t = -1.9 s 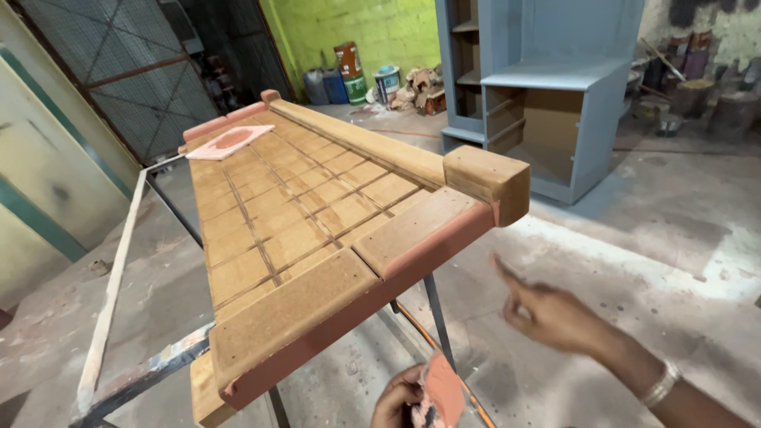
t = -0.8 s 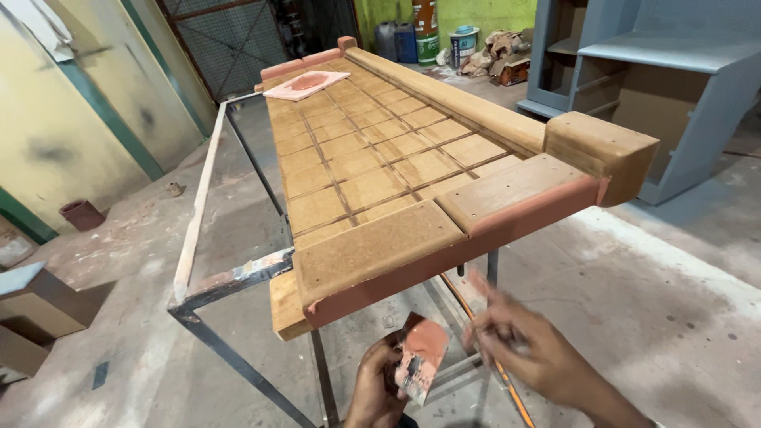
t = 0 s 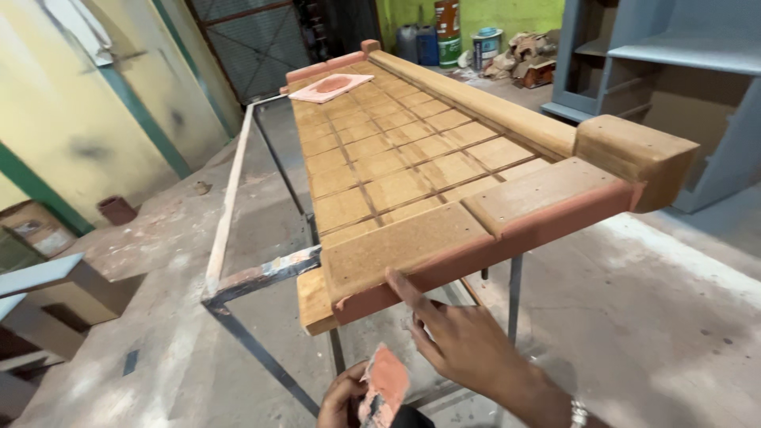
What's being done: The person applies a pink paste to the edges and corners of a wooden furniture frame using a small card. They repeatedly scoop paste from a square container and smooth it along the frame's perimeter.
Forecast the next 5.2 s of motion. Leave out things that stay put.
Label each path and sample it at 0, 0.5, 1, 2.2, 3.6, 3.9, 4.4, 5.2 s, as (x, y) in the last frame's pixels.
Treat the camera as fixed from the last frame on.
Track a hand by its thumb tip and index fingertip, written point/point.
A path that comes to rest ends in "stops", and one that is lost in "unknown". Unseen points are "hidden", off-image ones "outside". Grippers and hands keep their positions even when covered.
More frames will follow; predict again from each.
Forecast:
small card with pink paste: (383, 388) (415, 386) (388, 384) (417, 408) (339, 405) (362, 388) (422, 378) (339, 406)
left hand: (359, 387)/(387, 359) (385, 373)/(406, 360) (363, 378)/(389, 350) (379, 401)/(405, 374) (317, 413)/(344, 378) (339, 393)/(365, 367) (396, 380)/(419, 358) (325, 396)/(339, 369)
right hand: (413, 331)/(402, 268) outside/(422, 408) (418, 333)/(436, 263) outside/(392, 386) (386, 406)/(345, 373) (394, 332)/(351, 286) (546, 314)/(523, 249) (405, 314)/(422, 259)

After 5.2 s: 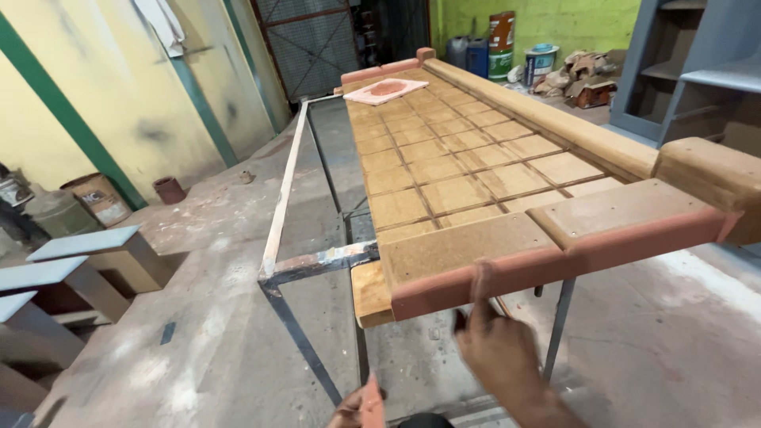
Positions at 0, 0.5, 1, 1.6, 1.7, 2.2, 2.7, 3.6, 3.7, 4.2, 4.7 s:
small card with pink paste: (372, 407) (399, 396) (511, 406) (606, 413) (608, 416) outside (618, 424) outside outside outside outside
left hand: (360, 393)/(374, 369) (397, 400)/(416, 374) (475, 405)/(510, 389) (566, 393)/(608, 384) (569, 397)/(608, 386) (567, 404)/(593, 396) (576, 402)/(601, 396) outside outside outside outside
right hand: (455, 322)/(481, 268) (510, 410)/(457, 378) (603, 328)/(573, 283) (742, 265)/(747, 197) (740, 267)/(733, 208) outside/(650, 396) outside/(646, 368) outside outside outside outside/(738, 235)

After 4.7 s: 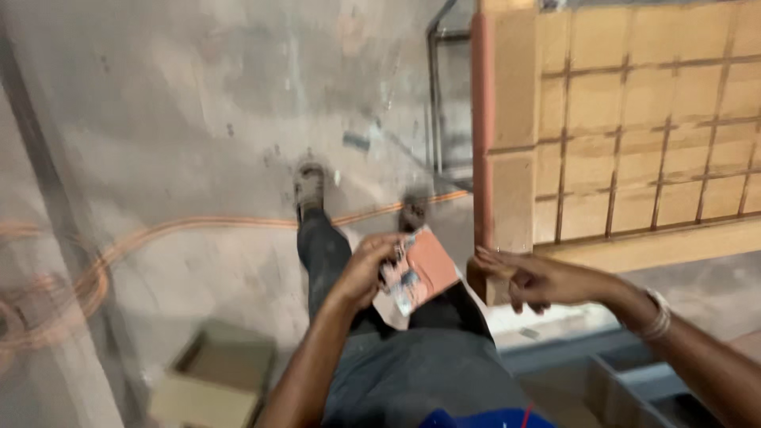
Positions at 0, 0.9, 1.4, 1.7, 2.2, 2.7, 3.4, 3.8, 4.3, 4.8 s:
small card with pink paste: (416, 271) (426, 263) (418, 272) (431, 277) (451, 278) (412, 309) (421, 317) (427, 309) (433, 306) (428, 294)
left hand: (392, 251)/(414, 241) (398, 264)/(405, 248) (393, 276)/(400, 259) (405, 279)/(411, 263) (422, 270)/(432, 252) (394, 322)/(393, 302) (404, 332)/(399, 314) (410, 325)/(407, 304) (416, 321)/(412, 302) (409, 307)/(407, 286)
right hand: (506, 293)/(473, 243) (500, 291)/(470, 261) (497, 283)/(471, 253) (540, 295)/(494, 280) (476, 258)/(425, 253) (502, 302)/(467, 295) (509, 307)/(512, 303) (481, 295)/(497, 288) (486, 300)/(502, 304) (515, 296)/(483, 300)

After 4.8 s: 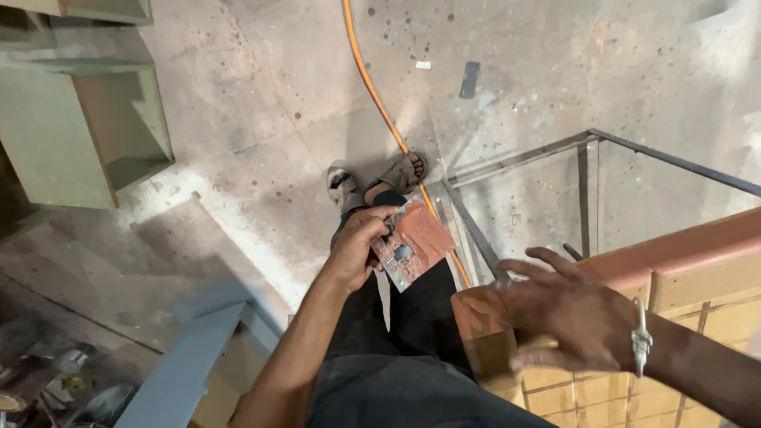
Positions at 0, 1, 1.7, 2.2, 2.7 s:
small card with pink paste: (411, 244) (434, 267) (424, 254) (551, 322) (676, 317)
left hand: (384, 226)/(403, 211) (409, 240)/(434, 232) (402, 224)/(425, 214) (545, 264)/(578, 260) (726, 268)/(724, 296)
right hand: (518, 371)/(485, 331) (520, 348)/(495, 277) (508, 328)/(481, 276) outside/(677, 352) (685, 414)/outside

